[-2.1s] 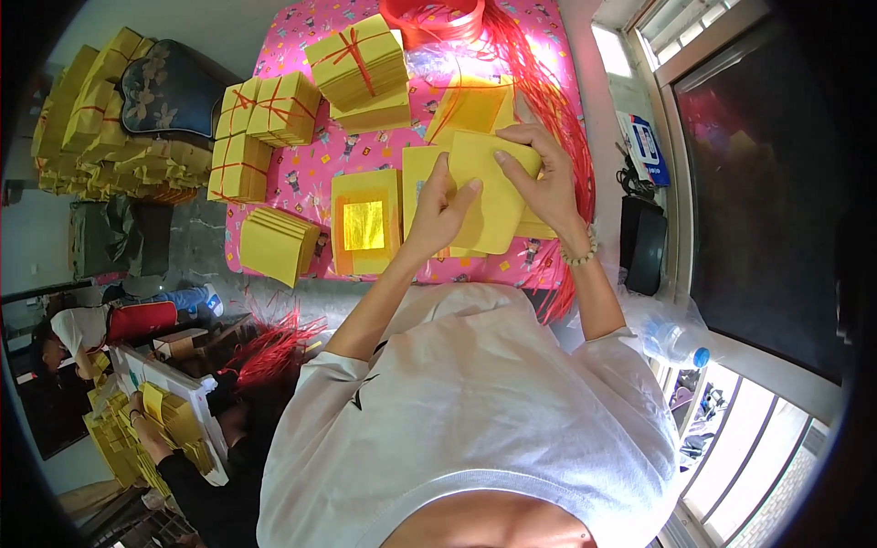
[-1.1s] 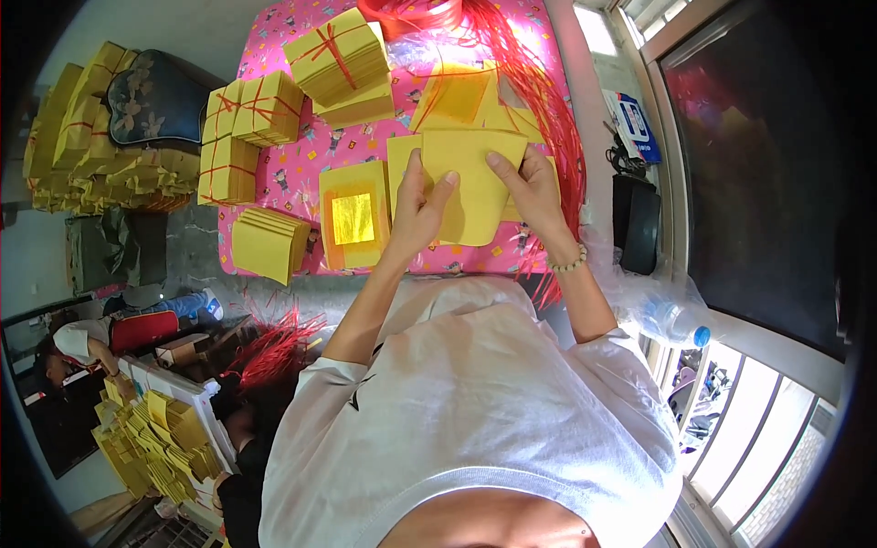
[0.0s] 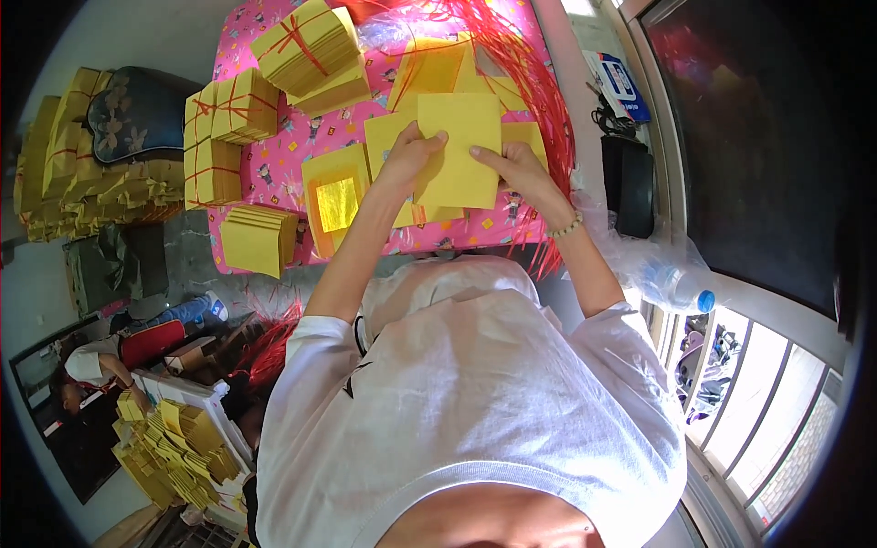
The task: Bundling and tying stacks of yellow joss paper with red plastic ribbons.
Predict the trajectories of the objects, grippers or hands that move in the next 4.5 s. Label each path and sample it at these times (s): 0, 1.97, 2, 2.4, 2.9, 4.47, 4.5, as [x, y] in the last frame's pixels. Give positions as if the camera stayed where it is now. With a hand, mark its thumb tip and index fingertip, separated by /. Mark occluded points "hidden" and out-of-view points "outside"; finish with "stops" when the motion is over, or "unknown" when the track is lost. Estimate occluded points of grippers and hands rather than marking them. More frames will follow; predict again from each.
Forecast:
folded yellow joss paper: [458, 151] [502, 148] [502, 147] [499, 153] [497, 159] [501, 154] [502, 152]
left hand: [446, 132]/[447, 125] [487, 139]/[472, 115] [490, 138]/[476, 113] [492, 147]/[485, 125] [491, 154]/[485, 133] [489, 140]/[482, 117] [490, 138]/[483, 115]
right hand: [474, 151]/[473, 166] [535, 153]/[533, 154] [536, 152]/[535, 153] [531, 160]/[529, 164] [527, 167]/[532, 171] [529, 158]/[521, 161] [529, 159]/[522, 162]

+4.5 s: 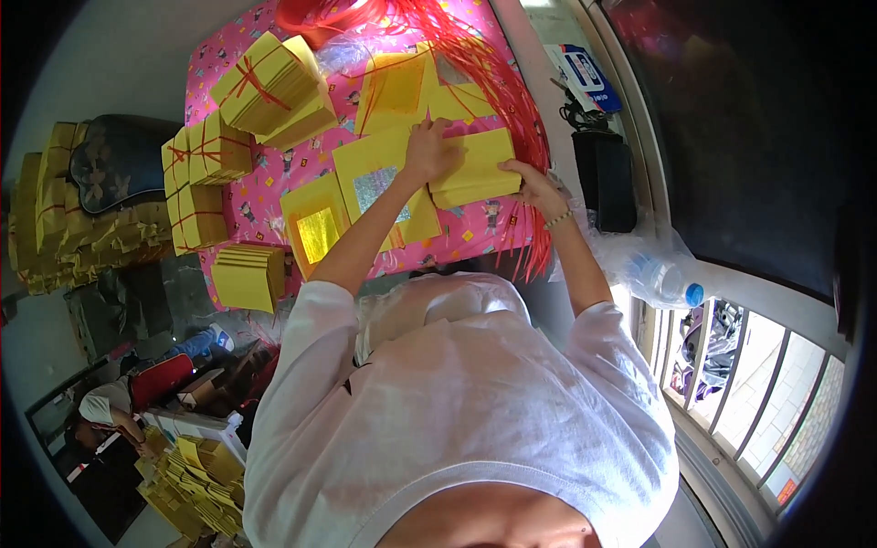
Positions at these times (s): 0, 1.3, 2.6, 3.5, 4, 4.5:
stack of folded yellow joss paper: [474, 186] [381, 139] [371, 161] [379, 200] stops
left hand: [458, 149]/[448, 127] [356, 189]/[328, 165] [355, 193]/[322, 178] [362, 200]/[335, 191] [368, 202]/[331, 188] unknown
right hand: [501, 165]/[495, 168] [479, 123]/[439, 134] [454, 142]/[429, 145] [421, 216]/[421, 210] [398, 177]/[403, 147] [386, 183]/[397, 147]

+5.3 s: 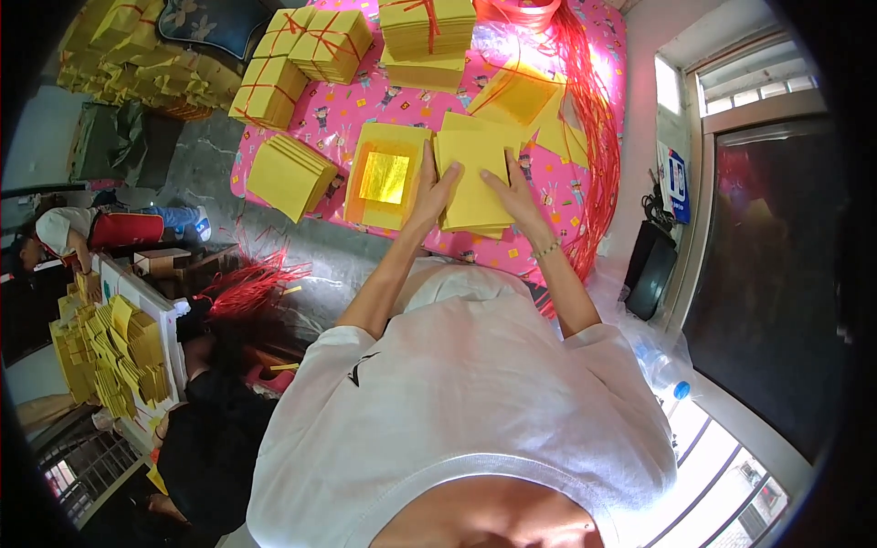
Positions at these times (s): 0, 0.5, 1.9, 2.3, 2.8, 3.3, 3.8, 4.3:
stack of folded yellow joss paper: [290, 175] [290, 175] [290, 175] [290, 175] [302, 176] [304, 176] [382, 161] [459, 184]
left hand: [458, 166]/[430, 143] [461, 171]/[431, 145] [380, 182]/[348, 165] [280, 204]/[271, 210] [298, 194]/[305, 190] [293, 194]/[300, 182] [379, 196]/[366, 146] [413, 195]/[385, 72]
right hand: [482, 172]/[501, 150] [478, 179]/[495, 152] [495, 114]/[509, 95] [321, 161]/[340, 150] [310, 177]/[339, 175] [318, 182]/[340, 156] [417, 206]/[437, 135] [483, 195]/[479, 139]

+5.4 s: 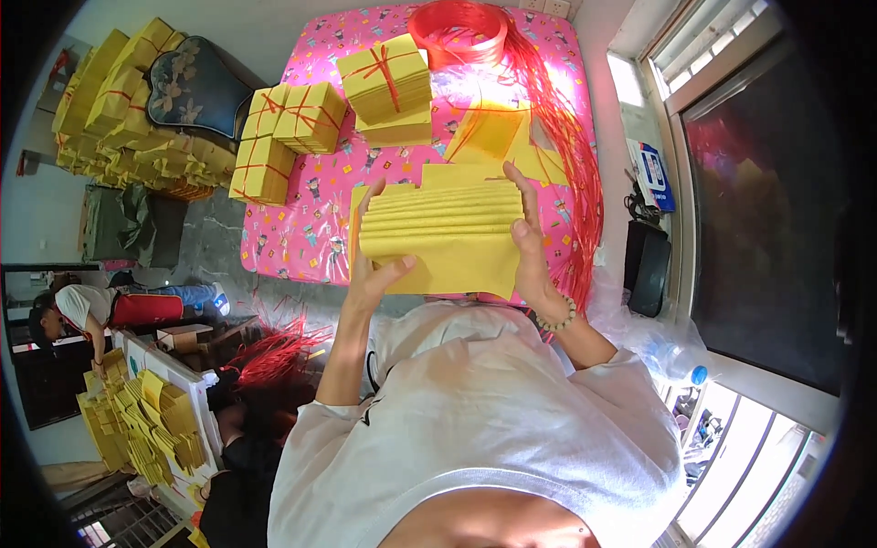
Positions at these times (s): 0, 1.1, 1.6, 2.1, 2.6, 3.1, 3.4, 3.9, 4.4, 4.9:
stack of folded yellow joss paper: [463, 174] [463, 174] [463, 174] [452, 228] [441, 236] [470, 262] [466, 265] hidden hidden hidden
stack of folded yellow joss paper: [441, 236] [443, 242] [484, 231] [503, 194] [470, 207] [468, 211] stops
left hand: [416, 257]/[382, 184] [428, 238]/[392, 178] [489, 181]/[462, 152] [452, 228]/[413, 196] [437, 233]/[423, 207] [450, 218]/[420, 193] [449, 227]/[424, 197] [415, 218]/[406, 201] [429, 232]/[420, 217] [421, 200]/[415, 184]
right hand: [513, 220]/[509, 168] [518, 234]/[508, 166] [503, 203]/[483, 183] [525, 175]/[508, 176] [491, 189]/[478, 195] [488, 192]/[475, 199] [492, 193]/[491, 186] [510, 192]/[485, 189] [499, 193]/[471, 192] [499, 172]/[471, 177]

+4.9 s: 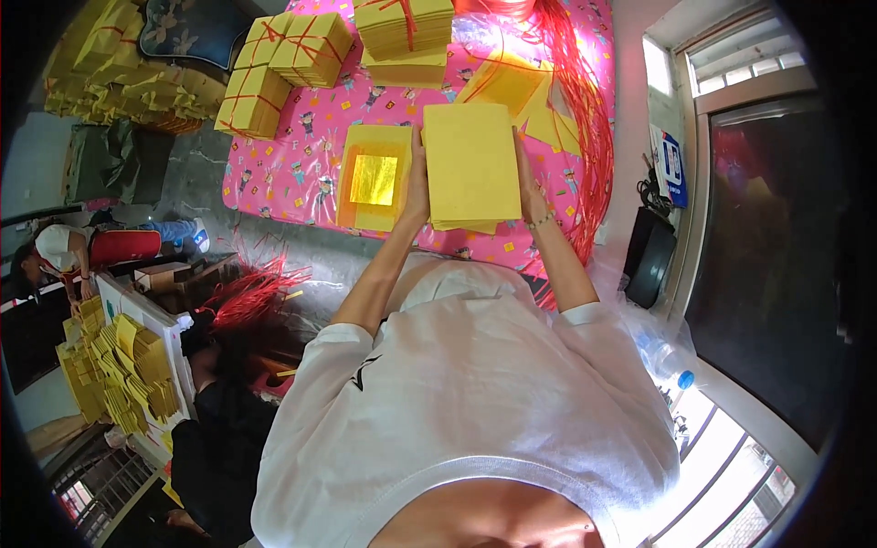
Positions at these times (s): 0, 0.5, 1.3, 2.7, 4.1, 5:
left hand: [426, 146]/[420, 127] [446, 163]/[435, 134] [407, 154]/[428, 143] [426, 173]/[424, 146] [413, 148]/[430, 132] [427, 194]/[432, 180]
right hand: [514, 129]/[482, 129] [517, 133]/[494, 121] [524, 133]/[504, 111] [518, 152]/[490, 141] [512, 139]/[478, 135] [515, 165]/[486, 160]

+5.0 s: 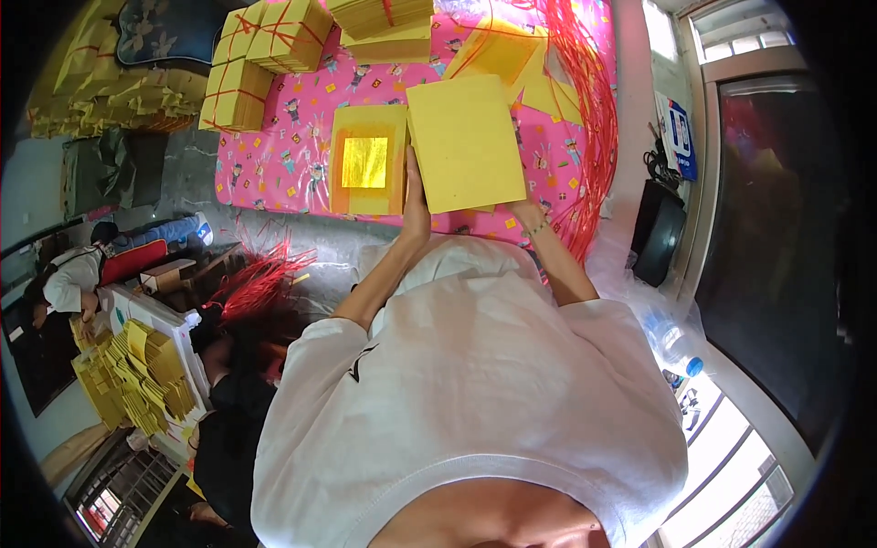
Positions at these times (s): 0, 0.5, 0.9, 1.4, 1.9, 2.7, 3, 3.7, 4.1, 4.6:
red plastic ribbon strand: hidden hidden hidden hidden hidden [553, 69] [525, 35] [476, 42] [468, 81] [457, 140]
left hand: [416, 176]/[421, 160] [410, 173]/[416, 155] [376, 148]/[382, 119] [389, 138]/[399, 111] [387, 138]/[402, 120] [343, 131]/[351, 111] [386, 73]/[409, 60] [369, 3]/outside [372, 82]/[399, 70] [370, 156]/[384, 147]

